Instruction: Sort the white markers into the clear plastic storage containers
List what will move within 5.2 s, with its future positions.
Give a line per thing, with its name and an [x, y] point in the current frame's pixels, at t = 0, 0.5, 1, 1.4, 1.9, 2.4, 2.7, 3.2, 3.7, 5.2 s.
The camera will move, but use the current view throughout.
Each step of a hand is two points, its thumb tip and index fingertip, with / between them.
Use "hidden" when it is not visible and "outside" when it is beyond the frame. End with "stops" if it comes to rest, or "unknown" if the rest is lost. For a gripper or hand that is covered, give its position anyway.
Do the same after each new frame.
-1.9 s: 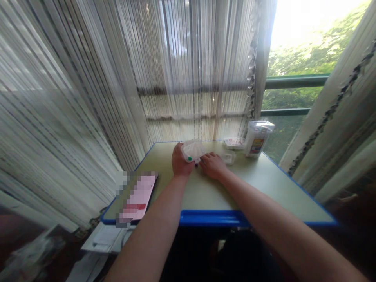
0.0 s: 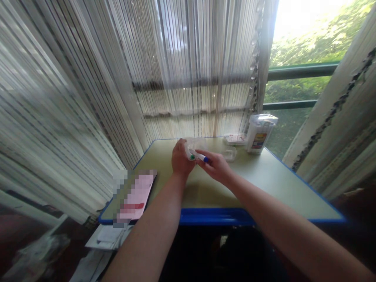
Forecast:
clear plastic marker container: [194, 147] [196, 148] [196, 147] [196, 148] [195, 148] [195, 149] [195, 149] [194, 150] [195, 151] [186, 147]
white marker with blue cap: [201, 157] [199, 155] [196, 154] [196, 156] [194, 156] [195, 154] [195, 154] [193, 154] [194, 155] [188, 152]
white marker with red cap: hidden hidden hidden hidden hidden hidden hidden [210, 158] [210, 160] [212, 143]
left hand: [194, 153]/[186, 141] [197, 154]/[187, 141] [196, 155]/[187, 141] [197, 155]/[188, 142] [196, 155]/[188, 143] [196, 156]/[189, 143] [196, 156]/[189, 142] [193, 159]/[186, 144] [193, 159]/[188, 145] [186, 155]/[179, 144]
right hand: [197, 160]/[194, 153] [200, 160]/[197, 156] [198, 161]/[196, 154] [198, 160]/[194, 154] [197, 160]/[195, 153] [199, 159]/[195, 155] [203, 157]/[199, 153] [209, 160]/[210, 158] [210, 163]/[209, 159] [229, 149]/[225, 146]

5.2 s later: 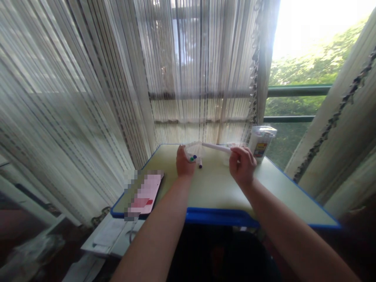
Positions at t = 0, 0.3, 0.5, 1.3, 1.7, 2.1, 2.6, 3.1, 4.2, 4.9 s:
clear plastic marker container: [192, 151] [193, 152] [195, 152] [201, 153] [203, 154] [202, 154] [203, 154] [205, 154] [204, 153] [201, 154]
white marker with blue cap: [194, 156] [194, 156] [196, 156] [199, 159] [201, 159] [201, 160] [202, 160] [203, 159] [202, 159] [200, 158]
white marker with red cap: [218, 147] [212, 154] [206, 156] [206, 157] [207, 158] [206, 158] [206, 158] [208, 159] [207, 158] [204, 156]
left hand: [192, 158]/[187, 148] [193, 157]/[187, 147] [194, 159]/[189, 147] [201, 160]/[192, 146] [202, 159]/[197, 147] [202, 160]/[196, 148] [203, 158]/[199, 148] [204, 158]/[200, 152] [204, 158]/[201, 150] [201, 158]/[196, 148]
right hand: [233, 153]/[230, 151] [223, 158]/[220, 156] [214, 162]/[210, 158] [206, 160]/[212, 160] [209, 162]/[206, 160] [208, 161]/[207, 160] [207, 162]/[205, 160] [207, 163]/[206, 156] [208, 161]/[205, 159] [215, 159]/[213, 155]

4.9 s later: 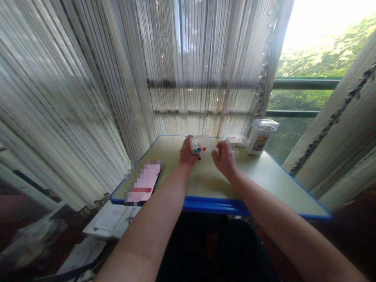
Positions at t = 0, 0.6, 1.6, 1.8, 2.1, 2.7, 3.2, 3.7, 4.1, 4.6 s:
white marker with purple cap: [200, 157] [200, 157] [216, 147] [221, 144] [225, 145] [209, 151] [207, 149] stops
right hand: [214, 150]/[213, 146] [209, 162]/[202, 155] [213, 149]/[213, 146] [219, 145]/[223, 144] [225, 146]/[229, 144] [207, 153]/[208, 150] [207, 152]/[205, 148] [208, 153]/[204, 146] [207, 154]/[204, 147] [209, 151]/[205, 147]

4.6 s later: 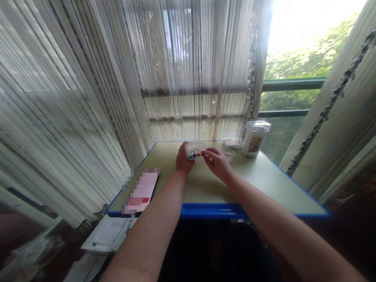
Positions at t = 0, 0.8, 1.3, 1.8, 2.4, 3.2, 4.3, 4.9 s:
clear plastic marker container: [195, 150] [196, 150] [196, 150] [187, 146] stops
white marker with blue cap: [194, 155] [196, 156] [195, 156] [187, 152] stops
white marker with red cap: [198, 155] [199, 155] [199, 155] [191, 150] stops
white marker with purple cap: [201, 153] [203, 153] [203, 153] [195, 148] [192, 148] [192, 147] [193, 149] hidden
white marker with yellow cap: hidden hidden hidden hidden hidden [194, 159] [195, 146] [189, 148]
right hand: [205, 156]/[201, 153] [202, 158]/[198, 153] [202, 157]/[201, 151] [202, 163]/[199, 158] [194, 159]/[191, 155] [197, 163]/[193, 162] [196, 146]/[195, 144] [192, 150]/[190, 147]

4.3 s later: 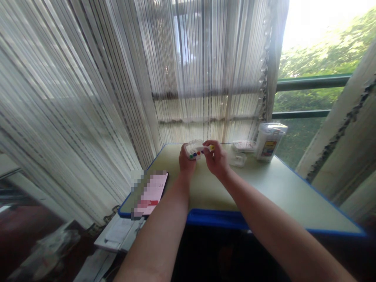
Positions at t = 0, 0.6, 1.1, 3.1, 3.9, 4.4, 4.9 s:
white marker with yellow cap: [205, 148] [199, 150] [196, 150] hidden [188, 149] stops
white marker with light blue cap: hidden hidden hidden [199, 161] [214, 138] [207, 144] [197, 148]
right hand: [206, 148]/[206, 146] [201, 152]/[199, 149] [203, 151]/[200, 148] [203, 166]/[195, 159] [223, 139]/[219, 137] [220, 140]/[215, 139] [200, 152]/[196, 147]

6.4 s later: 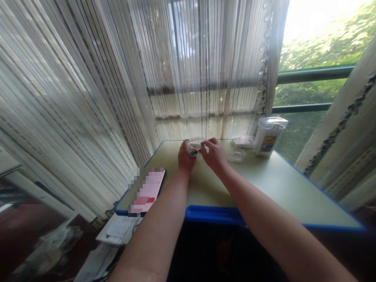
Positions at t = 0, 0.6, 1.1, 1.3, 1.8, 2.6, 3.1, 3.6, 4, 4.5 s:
clear plastic marker container: [196, 146] [195, 146] [196, 145] [195, 146] [195, 146] [183, 143] [185, 144] [189, 145] stops
white marker with blue cap: [195, 152] [195, 152] hidden hidden hidden [184, 148] [185, 149] [189, 150] stops
white marker with red cap: hidden hidden hidden hidden hidden [188, 146] [189, 147] [192, 149] stops
white marker with purple cap: hidden hidden hidden hidden hidden [191, 143] [193, 145] [196, 146] [198, 147] [199, 148]
white marker with yellow cap: [192, 150] [192, 150] hidden hidden hidden [179, 146] [181, 148] [185, 148] stops
white marker with light blue cap: [200, 146] [199, 146] [198, 147] [196, 147] [195, 147] [188, 141] [189, 143] [193, 144] [195, 144] [196, 146]
white marker with dark green cap: hidden hidden hidden hidden hidden [189, 154] [200, 150] [203, 150] [215, 141] [211, 137]
left hand: [196, 150]/[191, 142] [195, 150]/[190, 142] [197, 150]/[192, 143] [197, 150]/[193, 144] [197, 150]/[192, 143] [184, 148]/[176, 139] [183, 149]/[178, 141] [189, 149]/[183, 142] [189, 150]/[185, 142] [192, 149]/[186, 142]
right hand: [203, 147]/[200, 145] [200, 149]/[198, 146] [196, 151]/[195, 147] [195, 151]/[192, 150] [196, 153]/[191, 149] [196, 163]/[190, 153] [195, 160]/[191, 158] [201, 153]/[199, 152] [208, 146]/[209, 143] [200, 139]/[199, 138]

